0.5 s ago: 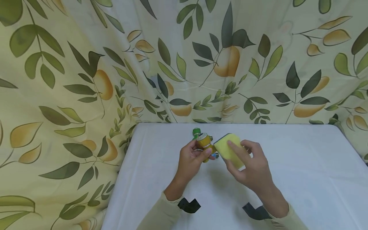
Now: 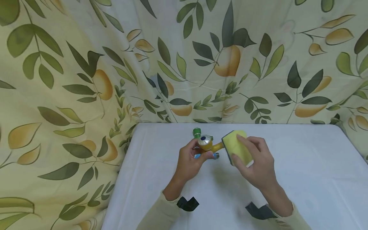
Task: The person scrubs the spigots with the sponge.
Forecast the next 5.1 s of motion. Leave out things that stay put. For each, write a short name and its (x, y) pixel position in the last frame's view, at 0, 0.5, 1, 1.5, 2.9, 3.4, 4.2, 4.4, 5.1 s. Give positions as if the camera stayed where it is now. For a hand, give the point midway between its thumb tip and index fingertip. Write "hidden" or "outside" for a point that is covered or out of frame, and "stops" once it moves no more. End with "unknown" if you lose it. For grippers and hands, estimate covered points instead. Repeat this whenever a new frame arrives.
yellow spigot: (209, 146) (212, 144) (212, 149) (212, 162) (212, 169) (211, 168) stops
blue spigot: (206, 156) (206, 156) (206, 156) (206, 156) (206, 156) (206, 156) (207, 150) (207, 150) (205, 147)
yellow sponge with green scouring side: (237, 148) (237, 148) (248, 148) (252, 150) (250, 154) stops
left hand: (218, 147) (218, 147) (214, 147) (212, 159) (212, 163) (212, 164) (208, 152) (208, 152) (206, 147)
right hand: (246, 144) (246, 144) (253, 145) (256, 148) (254, 152) (254, 152) (254, 153) (254, 153) (251, 152)

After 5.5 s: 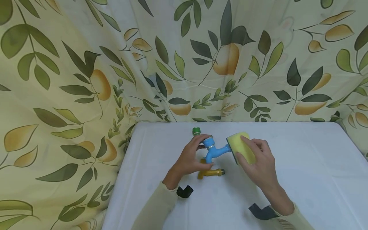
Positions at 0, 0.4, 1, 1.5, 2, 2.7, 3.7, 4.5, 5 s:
blue spigot: (214, 151) (219, 155) (217, 157) (216, 160) (218, 158) (215, 160) (215, 157) (217, 156) (214, 157)
yellow sponge with green scouring side: (241, 149) (239, 148) (230, 151) (227, 156) (230, 149) (230, 154) (231, 154) (235, 150) (229, 157)
left hand: (219, 150) (225, 155) (226, 154) (225, 156) (225, 156) (225, 160) (224, 157) stops
right hand: (245, 147) (244, 147) (236, 150) (234, 153) (233, 153) (234, 161) (236, 155) (240, 154) (236, 156)

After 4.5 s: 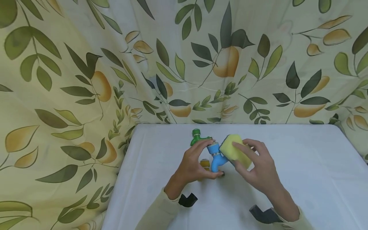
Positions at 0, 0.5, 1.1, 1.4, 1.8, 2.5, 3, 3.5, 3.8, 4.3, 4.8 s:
yellow sponge with green scouring side: (235, 151) (228, 159) (226, 157) (227, 153) (227, 156) (231, 161) (233, 153) (227, 159) (228, 158) (228, 158) (231, 154)

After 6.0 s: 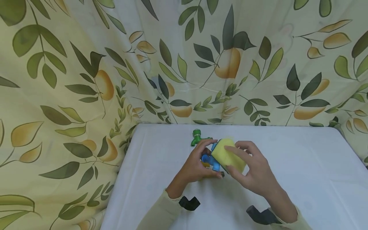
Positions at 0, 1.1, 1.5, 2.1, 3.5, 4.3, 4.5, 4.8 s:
blue spigot: (212, 160) (212, 160) (212, 160) (211, 162) (220, 159) stops
yellow sponge with green scouring side: (228, 156) (228, 154) (229, 156) (229, 160) (237, 151) (237, 153) (238, 152) (240, 151)
left hand: (226, 156) (226, 158) (226, 159) (226, 157) (219, 154) (218, 151) (218, 149) (219, 147)
right hand: (232, 159) (233, 158) (234, 160) (234, 159) (241, 151) (242, 148) (244, 147) (246, 146)

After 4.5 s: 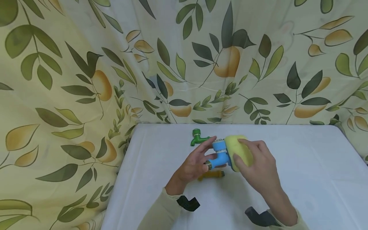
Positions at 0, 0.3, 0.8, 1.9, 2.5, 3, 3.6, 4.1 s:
blue spigot: (220, 158) (220, 157) (218, 157) (221, 159) (220, 155) (219, 154) (218, 142) (219, 157)
yellow sponge with green scouring side: (238, 153) (240, 151) (233, 154) (239, 154) (235, 154) (234, 153) (228, 164) (232, 157)
right hand: (244, 147) (246, 146) (240, 150) (244, 150) (241, 152) (238, 153) (234, 161) (240, 153)

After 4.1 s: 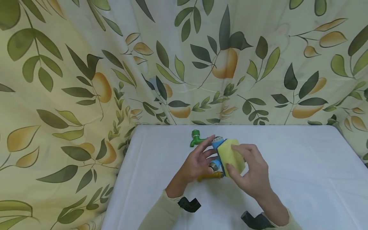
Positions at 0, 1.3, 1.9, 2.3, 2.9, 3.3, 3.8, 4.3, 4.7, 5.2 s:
blue spigot: (217, 157) (213, 154) (214, 154) (216, 148) (216, 156) (214, 152) (213, 151) (215, 156) stops
yellow sponge with green scouring side: (231, 157) (228, 159) (228, 161) (228, 162) (232, 153) (233, 153) (231, 154) (230, 154) (234, 153) (237, 150)
left hand: (220, 151) (214, 148) (216, 149) (219, 151) (217, 150) (211, 144) (211, 143) (215, 147) (220, 156) (223, 159)
right hand: (239, 153) (237, 156) (237, 156) (232, 162) (237, 155) (237, 153) (237, 153) (238, 153) (241, 152) (241, 150)

